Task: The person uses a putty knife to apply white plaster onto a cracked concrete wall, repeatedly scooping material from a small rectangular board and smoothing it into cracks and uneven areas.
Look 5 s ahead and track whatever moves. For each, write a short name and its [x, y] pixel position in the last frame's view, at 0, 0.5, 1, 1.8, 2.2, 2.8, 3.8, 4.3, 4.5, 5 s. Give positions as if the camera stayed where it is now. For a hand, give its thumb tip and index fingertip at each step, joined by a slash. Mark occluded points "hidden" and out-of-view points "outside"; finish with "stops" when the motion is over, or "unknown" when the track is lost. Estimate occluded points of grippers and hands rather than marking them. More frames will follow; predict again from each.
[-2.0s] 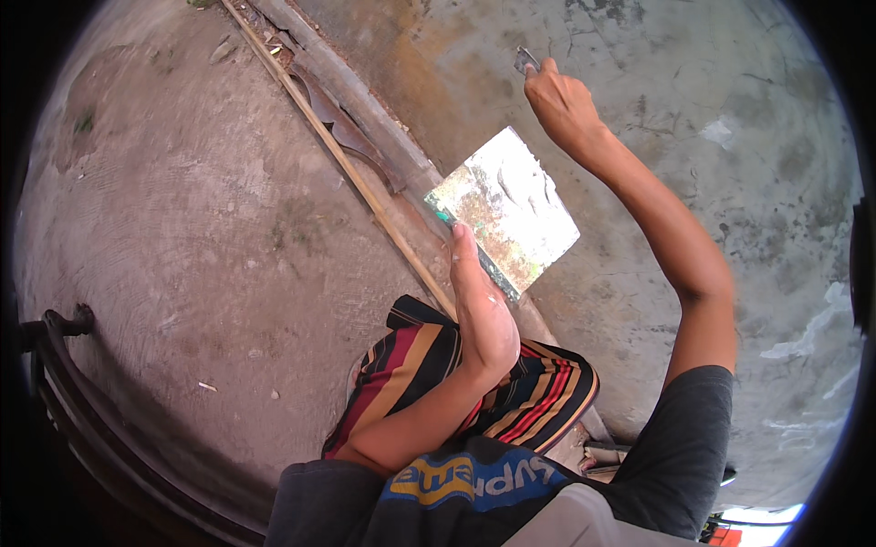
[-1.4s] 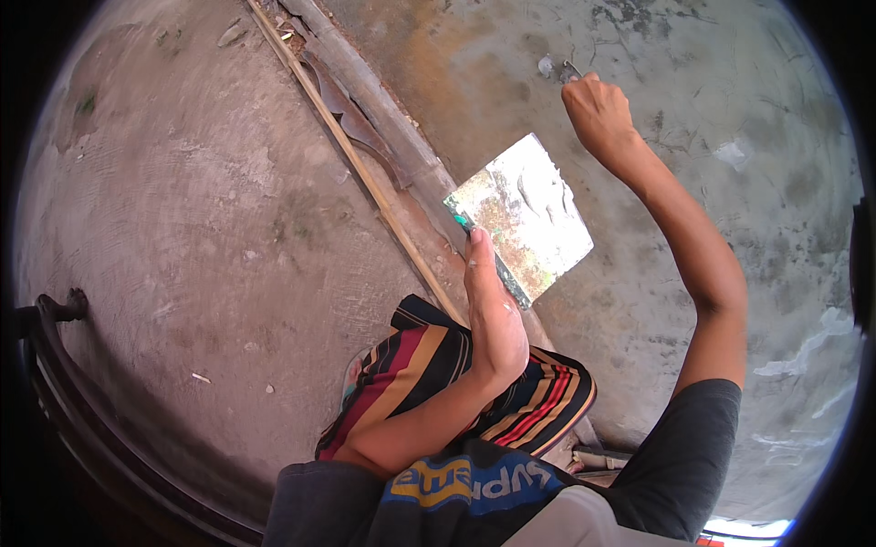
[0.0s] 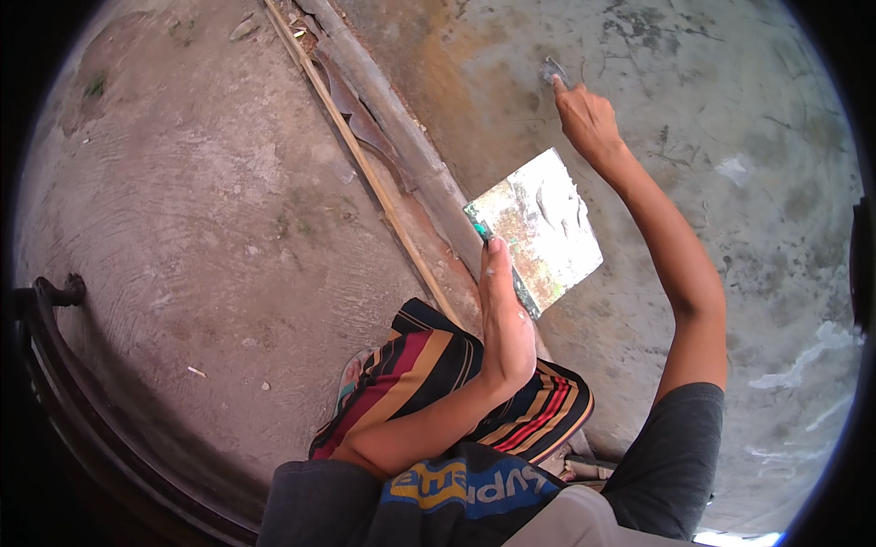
narrow metal putty knife: [558, 79] [561, 87] [580, 101] [550, 120] [528, 97] [484, 102] [504, 101] [514, 100] [475, 117] [431, 135]
rectangular plaster board with green edge: [534, 231] [530, 230] [532, 232] [531, 232] [492, 221] [478, 214] [496, 220] [512, 233] [509, 237] [479, 222]
left hand: [479, 251]/[502, 227] [479, 248]/[498, 219] [482, 250]/[503, 228] [475, 251]/[488, 221] [430, 243]/[446, 208] [435, 235]/[452, 204] [445, 237]/[463, 207] [458, 252]/[474, 217] [452, 253]/[466, 218] [426, 236]/[437, 203]
right hand: [569, 100]/[565, 85] [571, 110]/[574, 111] [576, 116]/[576, 113] [536, 129]/[543, 115] [521, 99]/[517, 95] [496, 107]/[483, 105] [504, 100]/[489, 100] [509, 98]/[494, 98] [473, 112]/[459, 111] [435, 146]/[433, 147]

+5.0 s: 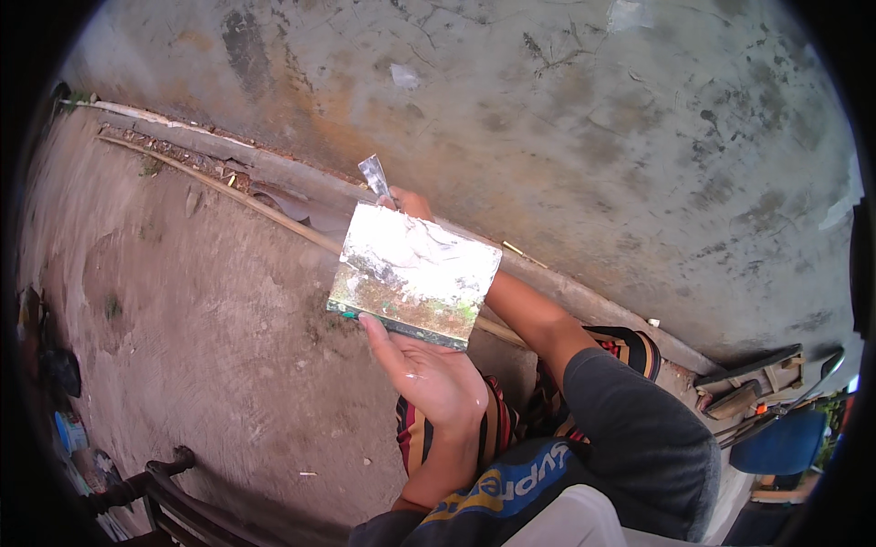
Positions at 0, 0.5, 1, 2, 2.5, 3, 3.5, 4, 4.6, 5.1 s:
narrow metal putty knife: [383, 193] [505, 295] [574, 181] [631, 68] [619, 64] [620, 66] [624, 47] [615, 52] [596, 59] [608, 133]
rectangular plaster board with green edge: [415, 275] [404, 257] [422, 261] [459, 249] [461, 248] [463, 249] [465, 248] [467, 248] [479, 248] [485, 246]
left hand: [362, 323]/[378, 277] [358, 300]/[365, 259] [375, 309]/[380, 261] [418, 288]/[434, 246] stops
right hand: [391, 200]/[393, 200] [512, 309]/[495, 277] [606, 187]/[571, 164] [667, 85]/[623, 56] [675, 92]/[626, 61] [672, 97]/[620, 64] [678, 80]/[626, 54] [673, 87]/[624, 61] [662, 94]/[609, 65] [643, 160]/[617, 115]

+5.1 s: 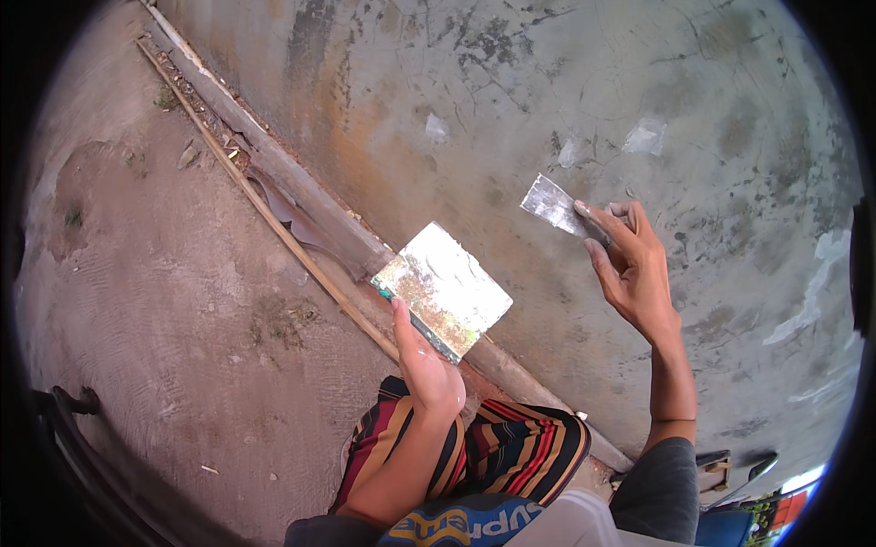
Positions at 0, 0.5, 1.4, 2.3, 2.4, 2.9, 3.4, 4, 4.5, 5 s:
narrow metal putty knife: [575, 220] [532, 261] [506, 279] [519, 271] [573, 271] [527, 276] [516, 316] [539, 224] [518, 213] [529, 220]
rectangular plaster board with green edge: [442, 291] [428, 288] [458, 299] [426, 293] [446, 290] [453, 291] [450, 289] [410, 279] [422, 284] [417, 287]
left hand: [388, 303]/[411, 280] [375, 299]/[399, 269] [403, 307]/[436, 279] [385, 287]/[398, 272] [411, 278]/[422, 265] [429, 279]/[437, 268] [441, 276]/[431, 267] [374, 288]/[384, 262] [390, 294]/[395, 264] [383, 295]/[395, 263]
right hand: [598, 248]/[587, 207] [537, 275]/[522, 259] [510, 300]/[501, 283] [530, 283]/[521, 265] [581, 283]/[574, 267] [563, 295]/[541, 275] [550, 329]/[529, 308] [570, 237]/[545, 220] [541, 220]/[534, 212] [559, 218]/[539, 209]

